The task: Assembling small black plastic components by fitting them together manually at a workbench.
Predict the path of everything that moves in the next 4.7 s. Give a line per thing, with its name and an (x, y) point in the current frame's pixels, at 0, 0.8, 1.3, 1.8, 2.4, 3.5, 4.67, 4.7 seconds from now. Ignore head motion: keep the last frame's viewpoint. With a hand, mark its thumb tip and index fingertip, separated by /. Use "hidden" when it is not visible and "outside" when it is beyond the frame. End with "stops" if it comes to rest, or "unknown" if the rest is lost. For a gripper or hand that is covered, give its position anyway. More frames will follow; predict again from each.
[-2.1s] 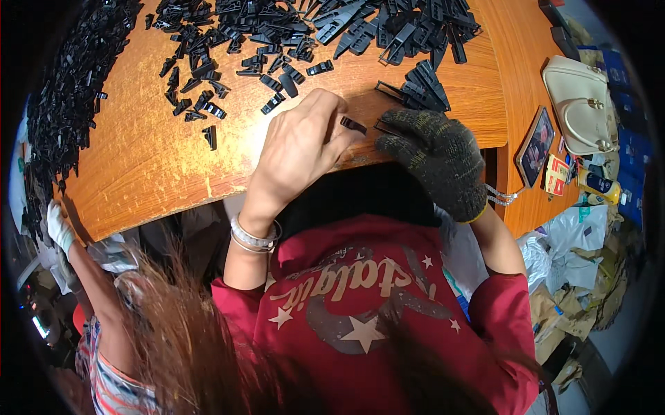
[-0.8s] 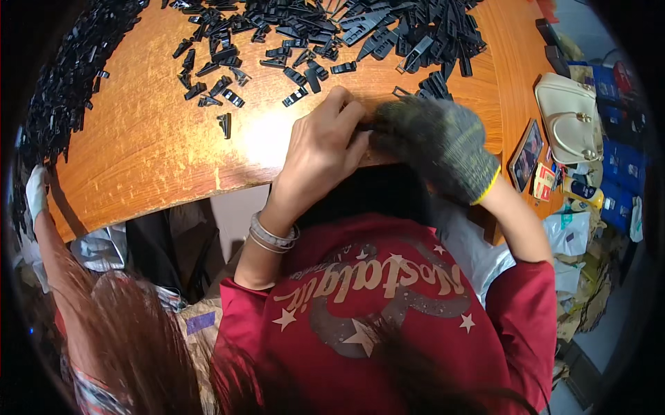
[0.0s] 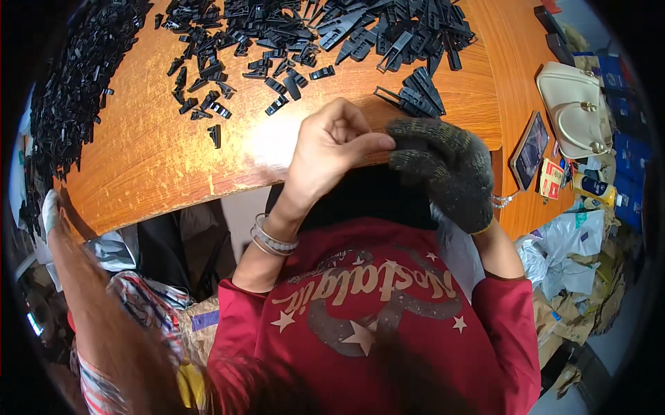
small black plastic clip: (322, 74) (322, 74) (330, 71) (338, 91) (348, 117) hidden (351, 135) (352, 136)
long black plastic piece with wire loop: (395, 100) (428, 151) (410, 141) (393, 132) (403, 142) hidden (387, 132) (387, 133)
left hand: (391, 140)/(369, 134) (393, 158)/(403, 143) (349, 91)/(336, 90) (347, 78)/(326, 71) (345, 120)/(343, 120) (335, 129)/(334, 114) (330, 125)/(349, 122) (331, 125)/(350, 123)
right hand: (401, 163)/(394, 136) (451, 171)/(443, 148) (415, 139)/(404, 127) (397, 142)/(394, 132) (394, 155)/(394, 130) (347, 150)/(361, 133) (404, 139)/(390, 113) (402, 140)/(388, 114)

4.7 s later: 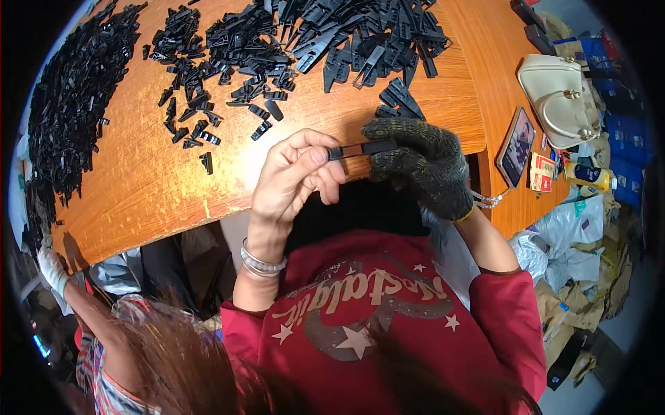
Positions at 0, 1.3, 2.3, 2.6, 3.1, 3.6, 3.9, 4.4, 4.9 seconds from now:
small black plastic clip: (261, 131) (261, 131) (271, 131) (276, 139) (346, 140) (342, 140) (342, 139) (340, 147) (337, 156)
long black plastic piece with wire loop: hidden hidden (371, 162) (360, 157) (372, 145) (371, 139) (370, 140) (373, 145) (377, 150)
left hand: (315, 145)/(333, 141) (337, 84)/(312, 89) (289, 135)/(262, 139) (267, 151)/(265, 137) (337, 147)/(334, 139) (341, 147)/(336, 136) (343, 146)/(340, 134) (343, 153)/(344, 138) (337, 160)/(337, 144)
right hand: (384, 154)/(369, 130) (536, 258)/(535, 256) (374, 174)/(368, 151) (360, 174)/(356, 152) (369, 160)/(367, 132) (374, 153)/(371, 132) (373, 152)/(372, 132) (369, 156)/(363, 142) (374, 163)/(371, 134)

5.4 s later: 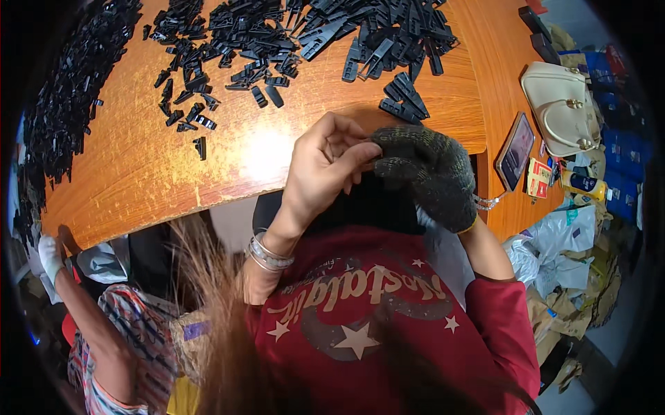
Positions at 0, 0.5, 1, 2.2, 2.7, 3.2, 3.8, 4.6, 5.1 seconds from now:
small black plastic clip: (259, 96) (259, 96) (259, 96) (318, 125) (321, 129) (316, 127) (336, 148) hidden hidden
long black plastic piece with wire loop: (397, 110) (392, 119) (386, 129) (349, 128) hidden hidden (357, 146) hidden hidden
long black plastic piece with wire loop: hidden hidden hidden hidden hidden hidden (404, 92) (401, 83) (364, 125)
left hand: (374, 147)/(367, 138) (390, 117)/(393, 102) (358, 154)/(352, 139) (312, 130)/(310, 123) (317, 137)/(315, 123) (323, 136)/(320, 122) (329, 147)/(328, 136) (393, 99)/(407, 86) (336, 122)/(332, 119)
right hand: (388, 168)/(377, 144) (511, 243)/(514, 232) (368, 151)/(360, 124) (366, 150)/(345, 132) (359, 145)/(352, 129) (350, 135)/(349, 123) (364, 161)/(348, 134) (510, 258)/(514, 258) (368, 158)/(364, 110)

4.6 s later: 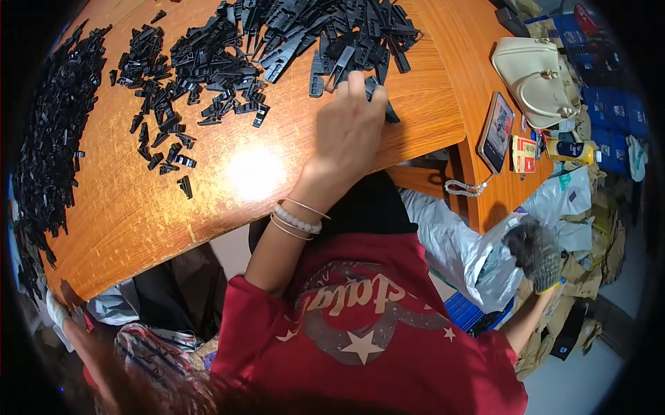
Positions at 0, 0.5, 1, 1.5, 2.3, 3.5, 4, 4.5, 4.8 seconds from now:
small black plastic clip: (261, 116) (261, 116) (274, 111) (309, 143) hidden hidden hidden hidden hidden
long black plastic piece with wire loop: (372, 89) (342, 141) (354, 132) (339, 140) hidden (344, 165) hidden hidden hidden
long black plastic piece with wire loop: hidden (374, 109) (374, 109) (374, 109) (374, 109) (374, 109) (374, 109) (354, 106) (352, 104)
left hand: (367, 106)/(379, 91) (315, 141)/(310, 138) (265, 118)/(259, 112) (305, 148)/(303, 137) (319, 158)/(315, 135) (332, 167)/(326, 148) (357, 112)/(354, 107) (344, 124)/(336, 121) (344, 125)/(338, 112)
right hand: (507, 239)/(510, 238) (351, 170)/(339, 124) (351, 151)/(345, 119) (347, 153)/(334, 133) (331, 166)/(339, 153) (367, 176)/(345, 145) (515, 241)/(516, 230) (404, 161)/(391, 147) (395, 162)/(382, 140)

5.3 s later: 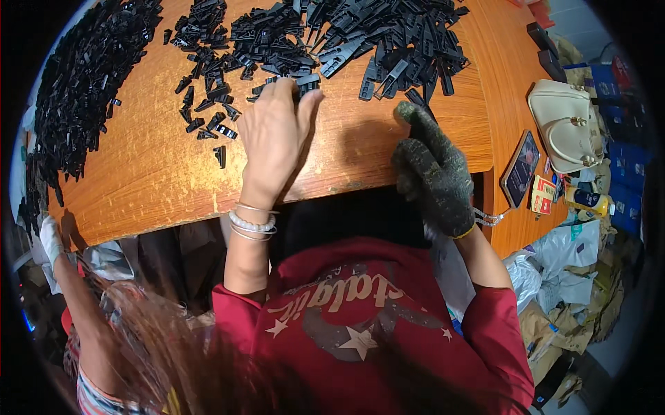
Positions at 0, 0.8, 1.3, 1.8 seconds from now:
long black plastic piece with wire loop: (418, 122) (367, 143) (374, 147) (381, 152)
small black plastic clip: hidden (345, 142) (342, 141) (344, 157)
left hand: (319, 95)/(298, 98) (340, 149)/(343, 130) (346, 151)/(339, 130) (333, 155)/(324, 122)
right hand: (408, 145)/(402, 120) (375, 156)/(369, 139) (368, 156)/(364, 144) (373, 167)/(368, 135)

